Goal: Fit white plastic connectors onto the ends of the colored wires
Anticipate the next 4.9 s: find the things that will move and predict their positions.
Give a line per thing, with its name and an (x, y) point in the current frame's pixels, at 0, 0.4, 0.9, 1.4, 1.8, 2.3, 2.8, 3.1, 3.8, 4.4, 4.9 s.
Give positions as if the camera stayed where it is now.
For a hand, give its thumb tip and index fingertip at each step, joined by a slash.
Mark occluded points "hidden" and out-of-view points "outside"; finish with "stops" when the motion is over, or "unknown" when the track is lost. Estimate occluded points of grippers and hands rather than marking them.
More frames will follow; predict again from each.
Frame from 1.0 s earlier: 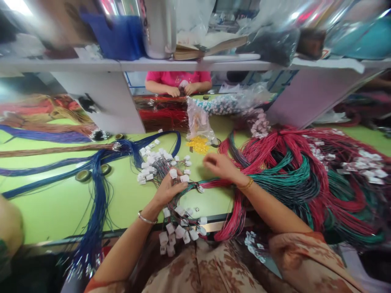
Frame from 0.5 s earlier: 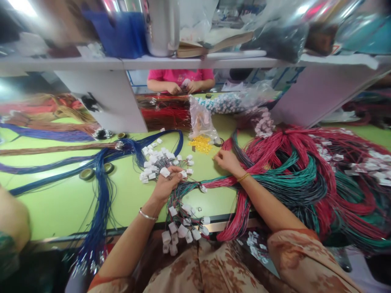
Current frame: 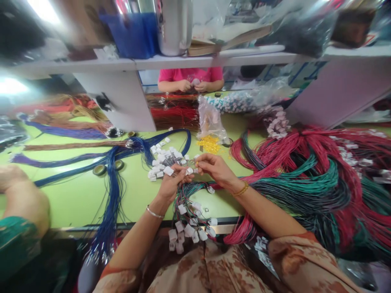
wire bundle with white connectors: (183, 193) (182, 191) (185, 192) (184, 192) (185, 192) (184, 191) (183, 193) (183, 194) (181, 196) (177, 188) (180, 188)
left hand: (188, 172)/(185, 171) (188, 173)/(184, 169) (189, 173)/(184, 171) (181, 166)/(181, 168) (178, 164)/(183, 169) (183, 168)/(188, 161) (181, 165)/(185, 169) (180, 166)/(181, 174) (176, 164)/(177, 172) (215, 210)/(208, 210) (200, 212)/(200, 210)
right hand: (197, 163)/(196, 162) (193, 168)/(191, 168) (193, 175)/(185, 168) (222, 157)/(221, 158) (221, 157)/(223, 159) (203, 159)/(205, 161) (191, 165)/(189, 165) (191, 169)/(186, 171) (185, 182)/(175, 173) (179, 168)/(181, 169) (165, 178)/(165, 174)

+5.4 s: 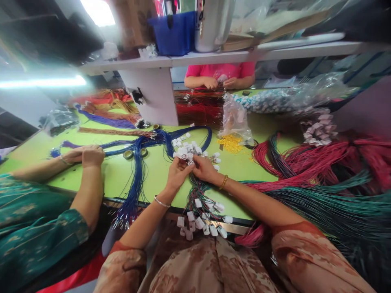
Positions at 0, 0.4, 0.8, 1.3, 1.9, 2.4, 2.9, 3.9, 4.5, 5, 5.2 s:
wire bundle with white connectors: (197, 187) (199, 185) (198, 183) (196, 183) (197, 179) (197, 177) (198, 179) (197, 177) (200, 182) (196, 183) (198, 185)
left hand: (195, 166)/(187, 158) (207, 169)/(201, 162) (206, 158)/(202, 159) (202, 158)/(202, 155) (198, 157)/(197, 153) (200, 160)/(197, 155) (203, 161)/(199, 156) (202, 160)/(193, 155) (198, 155)/(197, 154) (201, 158)/(200, 157) (204, 161)/(203, 157)
right hand: (192, 166)/(191, 166) (229, 155)/(225, 153) (240, 159)/(240, 161) (237, 155)/(239, 154) (205, 152)/(206, 151) (204, 155)/(202, 156) (205, 157)/(206, 155) (192, 204)/(192, 206) (252, 159)/(251, 160) (251, 158)/(248, 159) (241, 152)/(243, 156)

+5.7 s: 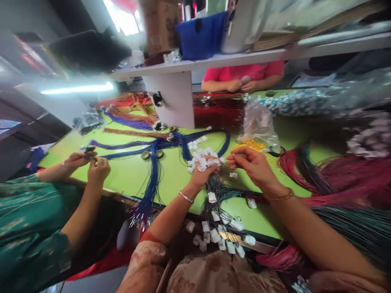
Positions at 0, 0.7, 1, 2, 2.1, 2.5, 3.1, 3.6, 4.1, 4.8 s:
left hand: (220, 165)/(216, 161) (218, 161)/(218, 162) (220, 162)/(219, 164) (217, 161)/(212, 162) (217, 160)/(212, 162) (228, 174)/(214, 162) (221, 163)/(216, 161) (218, 163)/(214, 162) (221, 166)/(217, 164) (218, 165)/(213, 163)
right hand: (233, 156)/(232, 155) (226, 162)/(224, 161) (225, 165)/(223, 164) (224, 169)/(219, 160) (245, 161)/(240, 158) (257, 164)/(255, 165) (241, 159)/(240, 157) (228, 159)/(224, 158) (227, 162)/(225, 162) (220, 177)/(211, 162)

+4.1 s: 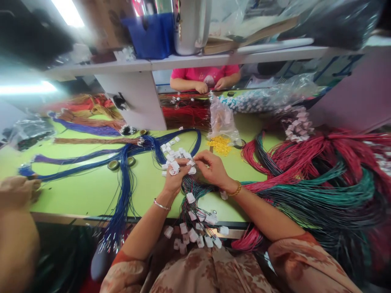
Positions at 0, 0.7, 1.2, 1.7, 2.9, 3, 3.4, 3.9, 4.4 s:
left hand: (191, 167)/(188, 165) (190, 166)/(185, 164) (177, 160)/(181, 161) (190, 162)/(184, 164) (188, 163)/(188, 166) (188, 164)/(188, 166) (187, 163)/(185, 167) (195, 167)/(189, 164) (179, 160)/(185, 167)
right hand: (196, 162)/(195, 163) (192, 178)/(182, 165) (246, 158)/(242, 158) (238, 154)/(240, 155) (193, 165)/(193, 164) (193, 164)/(194, 163) (192, 169)/(185, 163) (231, 156)/(227, 155) (241, 158)/(238, 157)

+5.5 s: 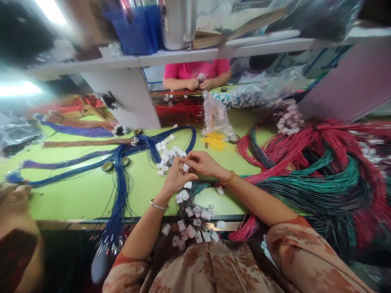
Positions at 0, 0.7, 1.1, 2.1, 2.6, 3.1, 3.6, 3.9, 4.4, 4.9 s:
wire bundle with white connectors: (188, 192) (189, 189) (188, 188) (188, 187) (187, 189) (181, 180) (184, 185) (185, 189) stops
left hand: (198, 175)/(186, 165) (189, 163)/(186, 161) (186, 162)/(187, 160) (189, 165)/(189, 162) (188, 164)/(186, 162) (209, 191)/(205, 193) (211, 209)/(212, 204) (168, 177)/(162, 174) (175, 167)/(171, 167) (177, 161)/(170, 159)
right hand: (183, 163)/(186, 166) (227, 151)/(227, 153) (206, 150)/(207, 147) (191, 161)/(191, 164) (191, 170)/(181, 162) (180, 165)/(184, 169) (178, 168)/(179, 165) (179, 166)/(181, 165) (180, 163)/(182, 162) (178, 169)/(180, 168)

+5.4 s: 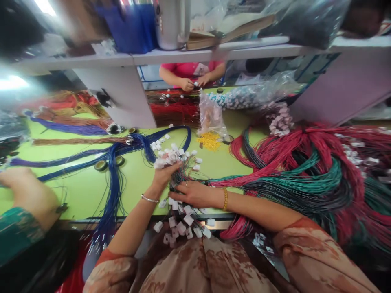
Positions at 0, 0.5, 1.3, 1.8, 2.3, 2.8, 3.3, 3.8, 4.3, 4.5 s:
wire bundle with white connectors: (179, 179) (181, 186) (179, 186) (179, 184) (178, 185) (177, 184) (182, 186) stops
left hand: (182, 162)/(175, 158) (189, 165)/(183, 156) (183, 167)/(183, 160) (178, 165)/(179, 166) (176, 164)/(176, 164) (174, 159)/(177, 162) (182, 166)/(186, 162) (183, 167)/(182, 163) (182, 168)/(183, 161) (183, 169)/(183, 164)
right hand: (183, 198)/(171, 197) (222, 150)/(220, 150) (188, 159)/(187, 159) (187, 163)/(184, 163) (184, 170)/(172, 164) (180, 182)/(178, 182) (230, 149)/(227, 149) (230, 150)/(229, 150) (200, 156)/(201, 155) (195, 156)/(196, 155)

